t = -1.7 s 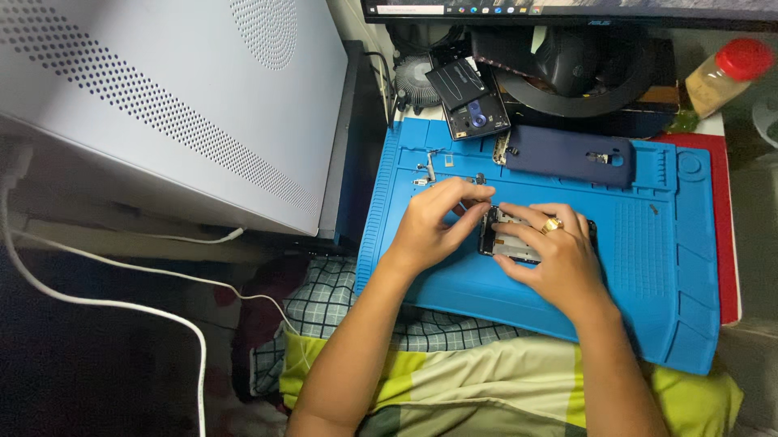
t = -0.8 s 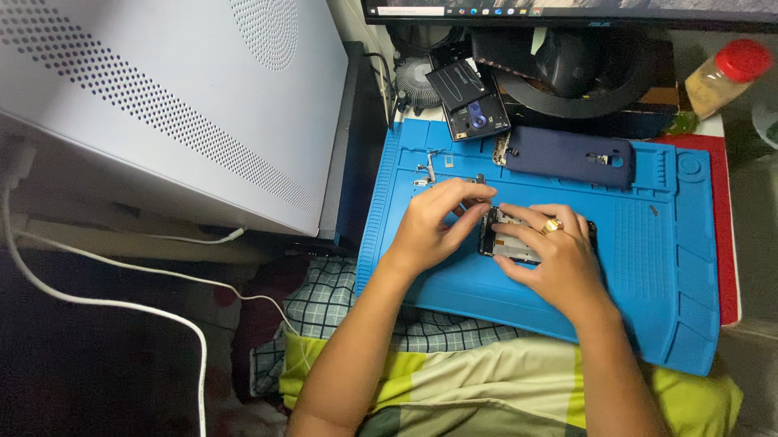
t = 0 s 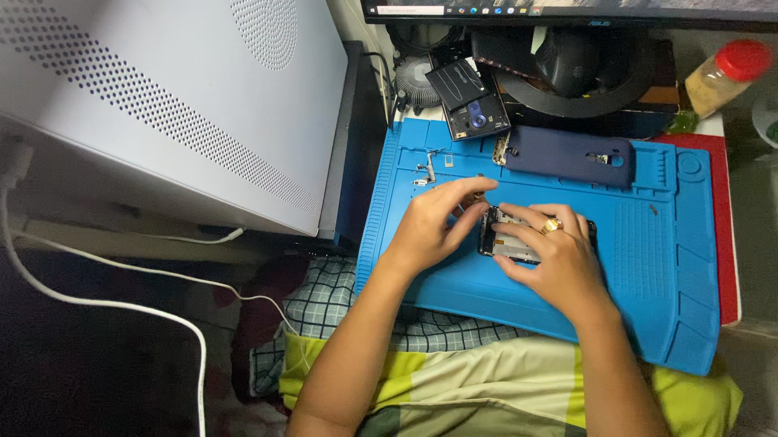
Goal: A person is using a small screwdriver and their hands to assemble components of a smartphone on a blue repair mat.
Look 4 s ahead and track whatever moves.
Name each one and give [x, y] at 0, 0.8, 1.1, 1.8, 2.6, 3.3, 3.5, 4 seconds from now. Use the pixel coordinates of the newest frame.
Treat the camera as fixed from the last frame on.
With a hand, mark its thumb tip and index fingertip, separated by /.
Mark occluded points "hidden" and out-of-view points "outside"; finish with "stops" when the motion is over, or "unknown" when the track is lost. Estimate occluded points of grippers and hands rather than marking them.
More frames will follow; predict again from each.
small gold screwdriver: [474, 200] [477, 205] [477, 205] [398, 164] [431, 174] [469, 193] [470, 195] [476, 199]
left hand: [485, 203]/[496, 180] [486, 204]/[502, 185] [487, 208]/[505, 184] [406, 164]/[389, 132] [444, 177]/[431, 143] [486, 199]/[469, 163] [486, 200]/[471, 164] [490, 205]/[479, 170]
right hand: [496, 255]/[498, 230] [497, 254]/[497, 229] [496, 255]/[497, 230] [498, 253]/[498, 230] [495, 233]/[499, 222] [492, 229]/[500, 224] stops

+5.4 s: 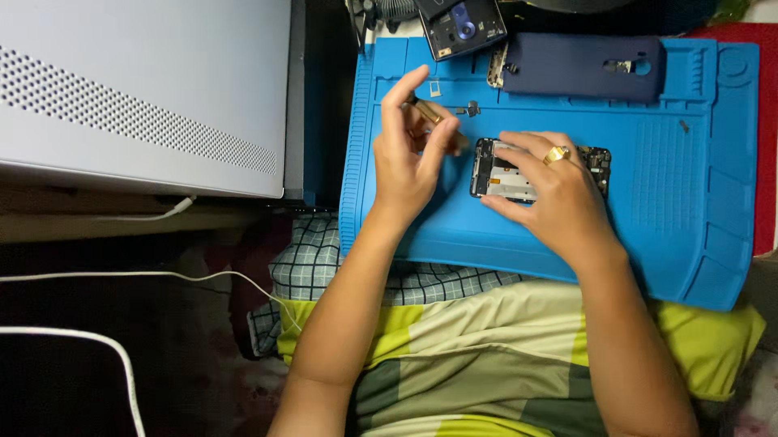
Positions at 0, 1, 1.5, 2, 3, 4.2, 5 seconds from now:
small gold screwdriver: [436, 120] [474, 126] [476, 127] [472, 134] [483, 143] [478, 126] [505, 150]
left hand: [453, 119]/[426, 72] [485, 138]/[475, 92] [490, 132]/[476, 88] [491, 136]/[462, 89] [496, 153]/[488, 107] [488, 139]/[476, 96] [504, 139]/[525, 114]
right hand: [483, 199]/[495, 148] [484, 198]/[494, 163] [479, 195]/[501, 158] [493, 169]/[505, 171] [486, 177]/[502, 151] [480, 201]/[494, 155] [477, 198]/[495, 167]

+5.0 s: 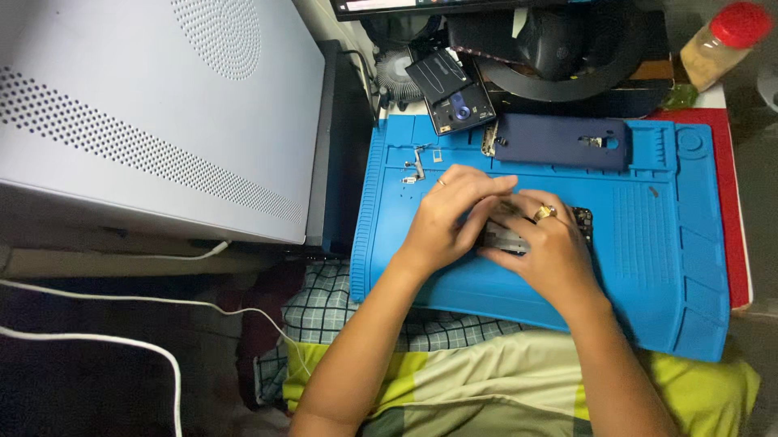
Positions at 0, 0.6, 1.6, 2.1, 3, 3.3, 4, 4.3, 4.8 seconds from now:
small gold screwdriver: [501, 205] [495, 205] [491, 208] [493, 208] [443, 176] [390, 160] [409, 167] [449, 186] [464, 192]
left hand: [499, 196]/[515, 177] [496, 194]/[510, 179] [503, 200]/[509, 184] [498, 197]/[511, 186] [450, 181]/[440, 146] [396, 159]/[374, 128] [413, 164]/[393, 134] [456, 180]/[432, 149] [473, 191]/[452, 159]
right hand: [479, 247]/[494, 220] [480, 247]/[496, 222] [479, 246]/[493, 222] [478, 245]/[492, 222] [481, 247]/[492, 219] [482, 246]/[493, 214] [482, 239]/[494, 208] [481, 232]/[488, 209] [488, 224]/[495, 226]

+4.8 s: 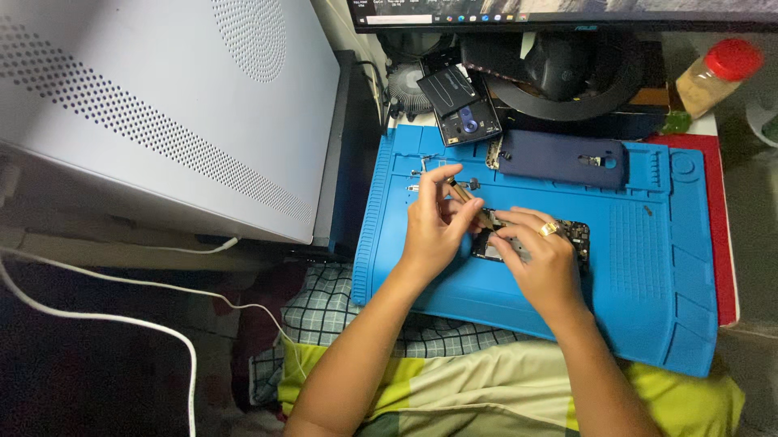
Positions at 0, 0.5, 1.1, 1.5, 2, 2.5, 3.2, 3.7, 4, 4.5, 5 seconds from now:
small gold screwdriver: [469, 202] [477, 205] [481, 209] [485, 210] [484, 211] [483, 210] [459, 198] [472, 204] [478, 208] [486, 221] hidden
left hand: [478, 201]/[459, 169] [486, 208]/[471, 173] [490, 214]/[479, 181] [492, 216]/[483, 182] [491, 215]/[482, 184] [490, 215]/[482, 182] [471, 201]/[451, 172] [478, 204]/[466, 174] [484, 211]/[475, 181] [494, 221]/[495, 194] [495, 225]/[515, 213]
right hand: [491, 233]/[497, 236] [495, 233]/[501, 238] [494, 234]/[503, 233] [499, 234]/[505, 239] [496, 233]/[502, 234] [501, 233]/[506, 237] [485, 257]/[497, 223] [486, 258]/[500, 229] stops

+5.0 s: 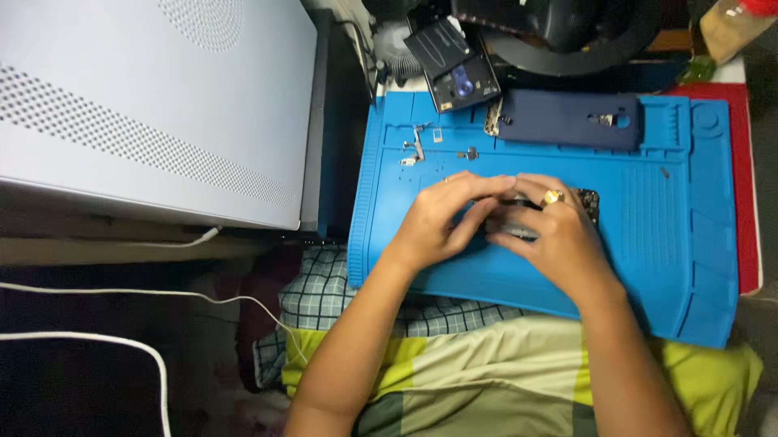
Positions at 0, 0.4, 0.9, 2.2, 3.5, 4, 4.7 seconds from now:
left hand: [494, 198]/[515, 183] [506, 203]/[511, 182] [499, 195]/[506, 186] [497, 194]/[507, 184] [503, 197]/[514, 188] [482, 180]/[482, 168] [430, 153]/[452, 151]
right hand: [489, 237]/[502, 217] [489, 232]/[499, 217] [486, 233]/[497, 216] [490, 231]/[500, 215] [487, 231]/[499, 217] [495, 242]/[501, 208] [559, 246]/[571, 207]

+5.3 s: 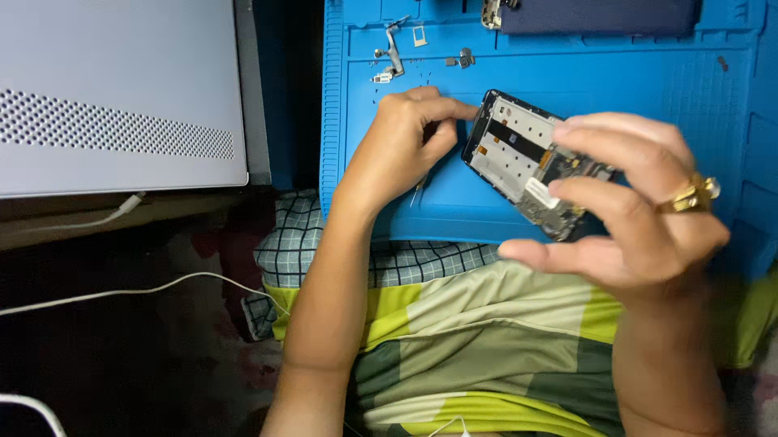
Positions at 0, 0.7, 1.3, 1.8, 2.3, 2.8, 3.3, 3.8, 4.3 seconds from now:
opened smartphone chassis: [537, 164] [523, 166] [536, 132] [523, 123] [522, 126] [521, 130] [523, 128] stops
small gold screwdriver: [425, 170] [424, 171] [361, 78] [378, 79] [449, 107] [453, 107] [454, 107] [466, 117] [429, 124]
left hand: [450, 120]/[480, 113] [449, 123]/[481, 110] [351, 48]/[332, 21] [364, 48]/[342, 25] [434, 76]/[414, 52] [437, 79]/[416, 58] [444, 85]/[423, 63] [468, 97]/[447, 76] [451, 99]/[449, 86]
right hand: [496, 255]/[559, 183] [477, 243]/[554, 182] [548, 178]/[563, 104] [542, 165]/[543, 109] [484, 142]/[492, 129] [487, 136]/[492, 141] [489, 136]/[497, 144] [494, 133]/[499, 139] [479, 154]/[486, 118]

